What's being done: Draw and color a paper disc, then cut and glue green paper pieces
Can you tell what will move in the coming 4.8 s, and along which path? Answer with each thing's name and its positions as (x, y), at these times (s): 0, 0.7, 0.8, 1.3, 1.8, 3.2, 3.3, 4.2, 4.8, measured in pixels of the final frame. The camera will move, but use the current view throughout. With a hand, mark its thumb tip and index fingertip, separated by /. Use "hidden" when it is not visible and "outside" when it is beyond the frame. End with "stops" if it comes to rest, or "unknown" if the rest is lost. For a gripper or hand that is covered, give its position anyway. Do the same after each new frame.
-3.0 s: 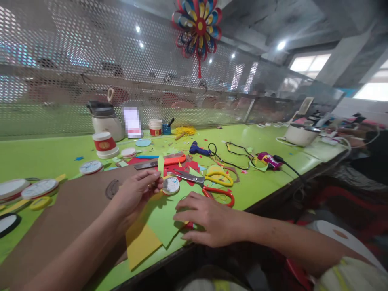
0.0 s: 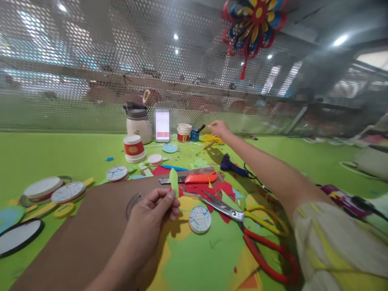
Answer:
green leaf-shaped paper piece: (174, 180) (177, 184) (177, 184) (180, 182) (177, 182) (173, 183) (175, 185) (188, 195) (188, 196)
blue hot glue gun: (231, 166) (229, 167) (229, 167) (253, 149) (262, 150) (242, 185) (244, 186) (245, 199) (248, 196)
left hand: (183, 194)/(177, 199) (185, 196)/(178, 199) (184, 196)/(178, 200) (184, 193)/(182, 198) (178, 192)/(178, 196) (186, 193)/(176, 195) (188, 194)/(178, 196) (192, 207)/(194, 207) (190, 208)/(194, 208)

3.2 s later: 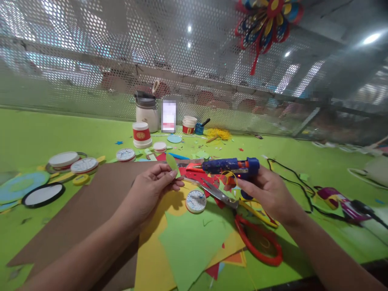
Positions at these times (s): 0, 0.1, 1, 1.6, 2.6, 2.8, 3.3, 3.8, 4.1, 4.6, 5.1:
green leaf-shaped paper piece: (172, 163) (174, 164) (184, 174) (185, 174) (185, 175) (185, 175) (184, 175) (185, 177) (180, 171) (178, 168) (183, 171)
blue hot glue gun: (233, 167) (235, 167) (236, 177) (240, 176) (239, 175) (240, 174) (240, 174) (241, 176) (243, 172) (229, 165) (219, 168)
left hand: (183, 172)/(174, 174) (184, 173)/(176, 175) (187, 184)/(189, 185) (185, 185)/(188, 185) (187, 186)/(189, 187) (187, 185)/(190, 187) (187, 185)/(188, 186) (186, 185)/(190, 185) (185, 181)/(185, 182) (186, 178)/(181, 181) (189, 180)/(185, 185)
right hand: (235, 181)/(229, 170) (236, 182)/(229, 170) (237, 197)/(232, 181) (239, 196)/(234, 186) (241, 195)/(234, 185) (242, 194)/(235, 186) (242, 193)/(235, 183) (244, 193)/(236, 182) (245, 189)/(238, 180) (235, 172)/(228, 163) (231, 173)/(221, 167)

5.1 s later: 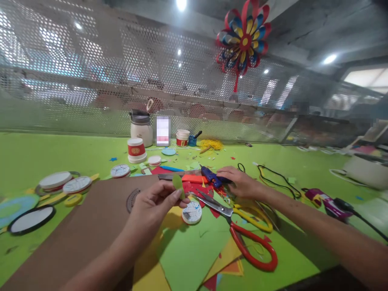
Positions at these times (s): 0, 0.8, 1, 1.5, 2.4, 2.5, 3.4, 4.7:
green leaf-shaped paper piece: (178, 183) (197, 183) (193, 187) (193, 188) (191, 187) (192, 187) (190, 189) (186, 186)
blue hot glue gun: (213, 178) (207, 173) (204, 171) stops
small red paper piece: hidden (188, 201) (187, 201) (190, 202) (196, 202) (197, 202) (195, 203) (189, 201)
left hand: (184, 191)/(181, 196) (187, 197)/(192, 204) (188, 200)/(191, 207) (191, 201)/(193, 208) (194, 205)/(190, 210) (195, 205)/(189, 209) (198, 201)/(192, 208) (193, 201)/(187, 206)
right hand: (225, 181)/(214, 177) (195, 183)/(201, 184) (189, 186)/(195, 189) (188, 189)/(194, 193) (186, 190)/(193, 193) (186, 189)/(193, 193) (185, 191)/(192, 195) (187, 198)/(186, 178)

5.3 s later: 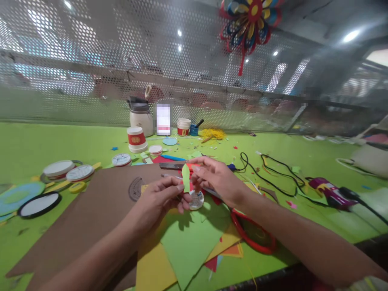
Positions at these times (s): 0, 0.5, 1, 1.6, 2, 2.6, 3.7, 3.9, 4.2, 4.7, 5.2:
green leaf-shaped paper piece: (186, 175) (175, 167) (177, 168) (193, 175) (201, 186) (203, 181) (169, 162) (173, 164) (176, 167) (179, 168) (181, 168)
narrow green paper strip: hidden hidden hidden hidden hidden hidden (184, 191) (188, 183) (187, 185) (188, 189) (187, 190)
small red paper piece: (189, 191) hidden hidden (194, 191) (194, 211) (195, 198) (174, 173) (177, 177) (180, 180) (180, 178) (181, 178)
left hand: (189, 187)/(186, 190) (180, 179)/(176, 182) (181, 179)/(178, 181) (191, 190)/(195, 194) (196, 207)/(200, 209) (196, 193)/(196, 196) (174, 175)/(176, 176) (180, 175)/(179, 177) (184, 178)/(184, 183) (186, 179)/(186, 187) (187, 181)/(186, 185)
right hand: (192, 169)/(189, 165) (218, 180)/(221, 190) (193, 191)/(194, 197) (195, 192)/(186, 182) (196, 210)/(194, 203) (195, 199)/(201, 198) (185, 199)/(189, 206) (189, 190)/(189, 193) (187, 189)/(188, 196) (185, 193)/(192, 200) (184, 193)/(190, 201)

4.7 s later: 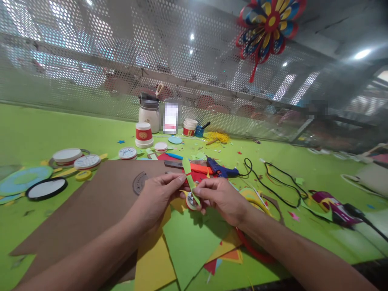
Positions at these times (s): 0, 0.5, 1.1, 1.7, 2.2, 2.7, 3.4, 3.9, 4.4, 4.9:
narrow green paper strip: (193, 188) (192, 188) (191, 188) (193, 185) (192, 191) (190, 189) (186, 187) stops
blue hot glue gun: (219, 169) (219, 169) (219, 169) (219, 169) (219, 169) (219, 169) (217, 169) (241, 159) (223, 175) (223, 176)
right hand: (191, 190)/(196, 199) (190, 190)/(194, 199) (188, 195)/(192, 202) (191, 189)/(195, 195) (191, 193)/(195, 199) (194, 185)/(196, 194) (225, 179)/(218, 171) (242, 168)/(231, 172) (228, 187)/(230, 197) (228, 187)/(232, 198)

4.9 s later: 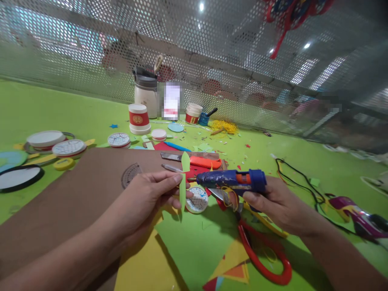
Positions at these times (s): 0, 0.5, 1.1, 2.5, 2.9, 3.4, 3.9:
blue hot glue gun: (234, 180) (233, 181) (234, 185) (224, 166) (225, 170) stops
right hand: (239, 195)/(242, 207) (237, 195)/(240, 206) (237, 199)/(243, 210) (231, 173)/(223, 164) (213, 185)/(208, 185) (180, 200)/(189, 208) (182, 199)/(191, 209)

